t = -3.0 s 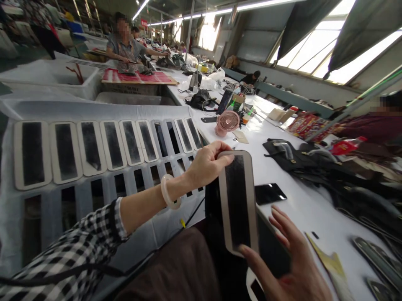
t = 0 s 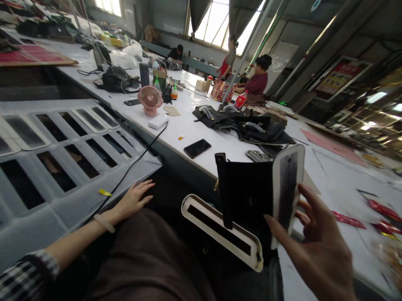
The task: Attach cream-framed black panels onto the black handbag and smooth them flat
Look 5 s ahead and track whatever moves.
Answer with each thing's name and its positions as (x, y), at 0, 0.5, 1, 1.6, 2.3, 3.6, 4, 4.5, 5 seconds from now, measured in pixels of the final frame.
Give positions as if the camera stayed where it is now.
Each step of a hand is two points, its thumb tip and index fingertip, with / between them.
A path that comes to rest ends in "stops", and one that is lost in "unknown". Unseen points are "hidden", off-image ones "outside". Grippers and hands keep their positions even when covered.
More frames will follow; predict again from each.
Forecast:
black handbag with cream lining: (229, 230) (214, 238) (204, 233) (201, 235) (209, 241) (215, 231) (216, 234) (221, 238) (234, 241)
cream-framed black panel: (287, 194) (246, 215) (224, 222) (213, 225) (219, 234) (218, 223) stops
left hand: (152, 197)/(156, 186) (185, 196)/(193, 197) (181, 197)/(195, 205) (184, 195)/(197, 202) (188, 195)/(196, 204) (185, 196)/(188, 191) (194, 227)/(202, 228) (201, 227)/(203, 233) (206, 230)/(213, 232)
right hand: (274, 214)/(304, 186) (251, 230)/(259, 209) (243, 241)/(227, 211) (230, 246)/(215, 215) (231, 260)/(213, 223) (217, 233)/(213, 212) (219, 241)/(212, 211) (215, 236)/(212, 211) (227, 222)/(229, 198)

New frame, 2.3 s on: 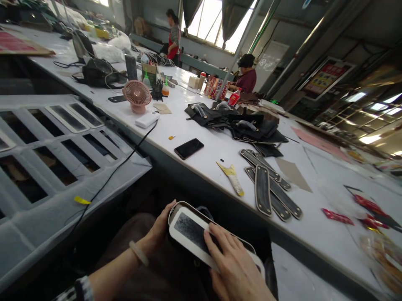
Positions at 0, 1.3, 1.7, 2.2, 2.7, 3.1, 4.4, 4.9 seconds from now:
black handbag with cream lining: (198, 258) (204, 248) (206, 251) (211, 256) (226, 261) (224, 261) (236, 258) (247, 267)
cream-framed black panel: (210, 244) (209, 232) (209, 232) (210, 235) (211, 235) (209, 235) (209, 238) (221, 241)
left hand: (177, 201)/(187, 211) (173, 204)/(178, 197) (183, 240)/(191, 241) (190, 240)/(192, 246) (196, 243)/(204, 244) (235, 262)/(241, 262) (243, 283)/(259, 276) (255, 282)/(260, 281)
right hand: (223, 275)/(204, 231) (208, 244)/(204, 220) (210, 254)/(203, 219) (206, 248)/(203, 219) (219, 232)/(221, 203) (257, 241)/(242, 243) (244, 245)/(228, 240) unknown

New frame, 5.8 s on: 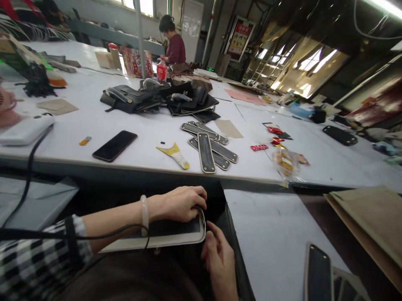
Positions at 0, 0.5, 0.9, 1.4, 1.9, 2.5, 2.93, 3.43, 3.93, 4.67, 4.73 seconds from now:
black handbag with cream lining: (157, 253) (154, 253) (152, 257) (151, 258) (149, 258) (146, 253) (150, 251) (155, 251) (157, 248) (143, 250) (147, 247)
cream-framed black panel: (154, 231) (151, 231) (149, 233) (148, 232) (147, 234) (144, 232) (146, 233) (149, 234) (150, 233) (140, 237) (144, 235)
left hand: (196, 211)/(205, 214) (197, 213)/(202, 220) (198, 214)/(203, 221) (195, 213)/(203, 218) (196, 213)/(203, 221) (197, 217)/(201, 221) (199, 218)/(200, 219) (198, 219)/(200, 219) (198, 221)/(203, 218) (92, 226)/(118, 222) (98, 228)/(125, 227)
right hand: (207, 231)/(205, 225) (198, 224)/(197, 223) (198, 225)/(195, 224) (198, 231)/(201, 224) (199, 235)/(200, 227) (199, 235)/(200, 221) (201, 240)/(195, 223) (196, 224)/(206, 224) (194, 223)/(197, 221) (115, 237)/(101, 242) (109, 241)/(94, 245)

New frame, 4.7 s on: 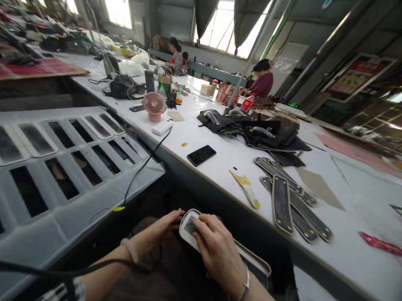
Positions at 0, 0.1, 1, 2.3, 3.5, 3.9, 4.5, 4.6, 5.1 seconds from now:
black handbag with cream lining: (214, 263) (215, 263) (208, 254) (207, 258) (208, 263) (209, 260) (214, 244) (214, 242) (214, 240)
cream-framed black panel: (223, 253) (224, 252) (213, 246) (212, 248) (219, 253) (210, 244) (217, 241) stops
left hand: (180, 210)/(189, 217) (182, 214)/(191, 225) (182, 215)/(191, 217) (181, 216)/(190, 217) (182, 217)/(189, 214) (184, 215)/(190, 212) (188, 216)/(194, 216) (188, 216)/(194, 216) (190, 215)/(194, 220)
right hand: (202, 235)/(194, 231) (195, 233)/(187, 229) (188, 233)/(183, 227) (188, 228)/(185, 225) (187, 228)/(185, 223) (199, 202)/(199, 211) (184, 220)/(184, 219) (184, 222)/(184, 220) (186, 226)/(184, 223)

